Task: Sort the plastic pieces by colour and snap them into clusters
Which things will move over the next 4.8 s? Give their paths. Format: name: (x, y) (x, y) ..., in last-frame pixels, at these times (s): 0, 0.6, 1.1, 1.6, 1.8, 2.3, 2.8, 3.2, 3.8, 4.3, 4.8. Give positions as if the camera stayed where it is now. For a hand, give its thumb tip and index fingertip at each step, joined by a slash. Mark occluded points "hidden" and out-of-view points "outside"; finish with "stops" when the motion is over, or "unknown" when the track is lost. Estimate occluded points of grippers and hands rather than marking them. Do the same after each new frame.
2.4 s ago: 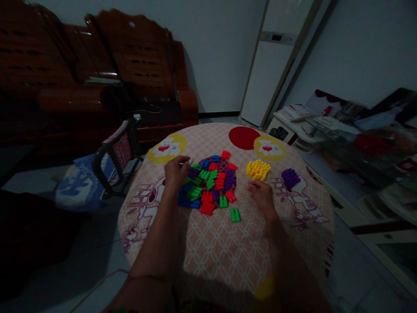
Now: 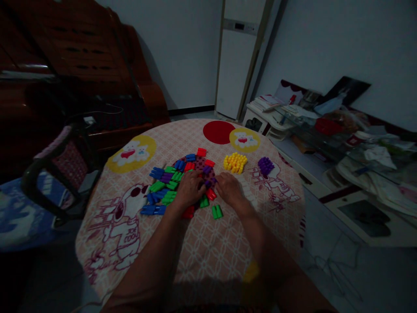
purple plastic piece: (212, 182) (273, 164) (271, 172) hidden hidden hidden hidden hidden hidden hidden hidden
purple plastic piece: (208, 171) (208, 171) (208, 171) (213, 175) (214, 176) (212, 181) (249, 167) (260, 162) hidden hidden hidden
purple plastic piece: (195, 199) (195, 199) (195, 199) (195, 199) (195, 199) (195, 199) (195, 199) (195, 199) (195, 199) (195, 199) (203, 184)
left hand: (205, 185)/(205, 185) (206, 184)/(205, 186) (206, 185)/(205, 186) (209, 178)/(211, 175) (210, 178)/(212, 177) (210, 177)/(212, 177) (210, 179)/(214, 177) (208, 178)/(212, 178) (181, 170)/(186, 166) (170, 169)/(174, 165) (175, 170)/(179, 166)
right hand: (217, 183)/(215, 182) (273, 168)/(272, 166) (274, 173)/(273, 172) (256, 169)/(253, 170) (222, 177)/(219, 176) (211, 188)/(208, 182) (249, 168)/(248, 168) (260, 163)/(260, 164) (243, 166)/(242, 166) (197, 204)/(199, 198) (206, 187)/(206, 187)

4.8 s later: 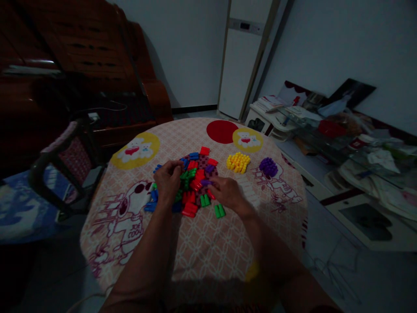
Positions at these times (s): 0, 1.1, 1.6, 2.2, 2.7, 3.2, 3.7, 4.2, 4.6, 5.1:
purple plastic piece: (206, 183) (266, 162) hidden hidden hidden hidden hidden hidden hidden hidden
purple plastic piece: hidden hidden hidden (232, 184) (275, 169) (271, 173) hidden hidden hidden hidden
purple plastic piece: (170, 175) (170, 175) (170, 175) (170, 175) (170, 175) (170, 175) (170, 175) (170, 173) (182, 165) (221, 186)
left hand: (179, 168)/(183, 164) (182, 167)/(186, 164) (209, 171)/(209, 166) (229, 189)/(230, 185) (226, 189)/(230, 185) (223, 187)/(227, 182) (169, 162)/(168, 158) (173, 176)/(170, 173) (184, 167)/(184, 164) (224, 178)/(221, 174)
right hand: (209, 186)/(209, 186) (264, 167)/(264, 167) (230, 176)/(230, 179) (233, 180)/(232, 179) (277, 172)/(274, 167) (273, 176)/(267, 171) (278, 175)/(273, 173) (265, 173)/(260, 173) (228, 177)/(224, 174) (225, 183)/(223, 181)

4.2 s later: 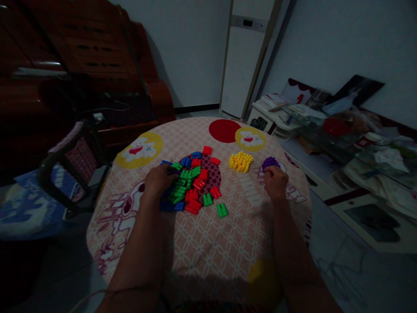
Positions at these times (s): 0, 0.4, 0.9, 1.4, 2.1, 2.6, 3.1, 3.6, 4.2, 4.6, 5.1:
purple plastic piece: (173, 172) (185, 164) (224, 185) (288, 163) (279, 168) (279, 168) (279, 168) (279, 168) hidden hidden hidden
red plastic piece: hidden hidden hidden hidden hidden hidden hidden hidden (222, 182) (227, 185) (246, 178)
red plastic piece: hidden hidden hidden hidden hidden hidden hidden hidden (214, 182) (219, 191) (225, 201)
left hand: (176, 175)/(173, 172) (186, 166)/(187, 163) (227, 177)/(223, 173) (219, 174)/(220, 173) (228, 187)/(231, 186) (234, 194)/(234, 194) (201, 177)/(205, 175) (184, 177)/(189, 173) (211, 187)/(214, 185) (212, 181)/(213, 179) (201, 174)/(202, 167)
right hand: (268, 172)/(262, 172) (230, 176)/(226, 173) (227, 182)/(226, 180) (289, 164)/(289, 164) (288, 166)/(283, 166) (239, 178)/(237, 179) (237, 181)/(234, 180) (237, 181)/(234, 181) (224, 189)/(223, 179) (226, 185)/(223, 185) (246, 179)/(245, 180)

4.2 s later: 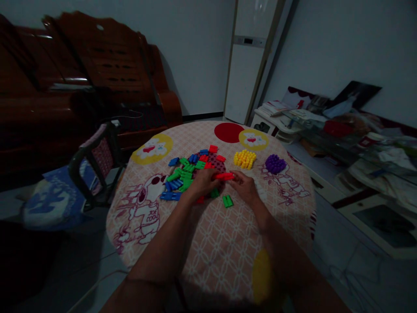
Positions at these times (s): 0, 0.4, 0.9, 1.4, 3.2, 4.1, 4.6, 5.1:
red plastic piece: (227, 176) (233, 178) (251, 173) (256, 172) stops
red plastic piece: (220, 177) (225, 184) (230, 194) stops
red plastic piece: (203, 159) (203, 159) (203, 159) (203, 159) (203, 159) (220, 161) (230, 163) (249, 178)
left hand: (218, 180)/(220, 179) (218, 174)/(219, 173) (208, 168)/(209, 162) (197, 190)/(201, 188) (225, 182)/(228, 182) (208, 159)/(204, 155) (226, 164)/(229, 159) (243, 177)/(249, 174)
right hand: (229, 181)/(228, 174) (232, 177)/(229, 179) (250, 173)/(249, 175) (255, 172)/(256, 172) (253, 174)/(254, 178) (258, 172)/(256, 176) (267, 169)/(265, 172) (265, 171)/(261, 173)

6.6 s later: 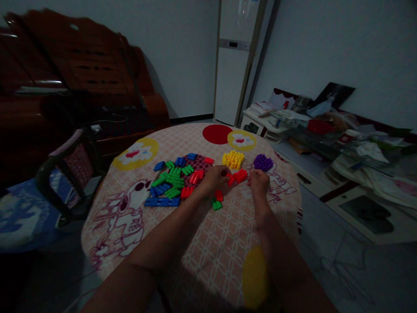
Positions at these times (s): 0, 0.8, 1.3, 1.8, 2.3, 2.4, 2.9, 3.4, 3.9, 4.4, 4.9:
red plastic piece: (231, 179) (233, 179) (236, 179) (239, 177) (255, 172) (253, 172) (247, 175) stops
red plastic piece: (199, 174) (199, 174) (199, 174) (199, 174) (199, 174) (199, 174) (199, 174) (199, 174) (199, 175) (200, 175) (224, 178)
left hand: (227, 180)/(229, 178) (231, 183)/(230, 180) (235, 179)/(234, 176) (238, 179)/(237, 176) (232, 176)/(234, 172) (232, 179)/(234, 175) (235, 185)/(237, 182) (236, 185)/(237, 183) (207, 168)/(210, 164) (196, 180)/(197, 175) (223, 177)/(223, 174)
right hand: (252, 171)/(249, 173) (253, 168)/(249, 175) (239, 175)/(237, 176) (240, 182)/(235, 174) (252, 174)/(257, 173) (250, 175)/(255, 173) (244, 179)/(250, 175) (244, 179)/(250, 175) (251, 169)/(251, 175) stops

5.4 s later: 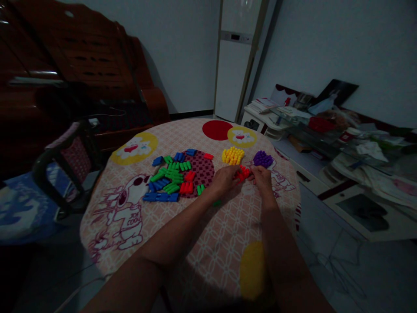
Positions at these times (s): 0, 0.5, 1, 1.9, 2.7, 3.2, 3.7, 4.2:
red plastic piece: (208, 156) (208, 156) (208, 156) (237, 171) stops
left hand: (238, 179)/(242, 175) (254, 180)/(252, 176) (230, 160)/(232, 157) (233, 174)/(237, 172) (235, 179)/(238, 178) (237, 178)/(239, 177) (233, 177)/(238, 174) (186, 184)/(185, 182)

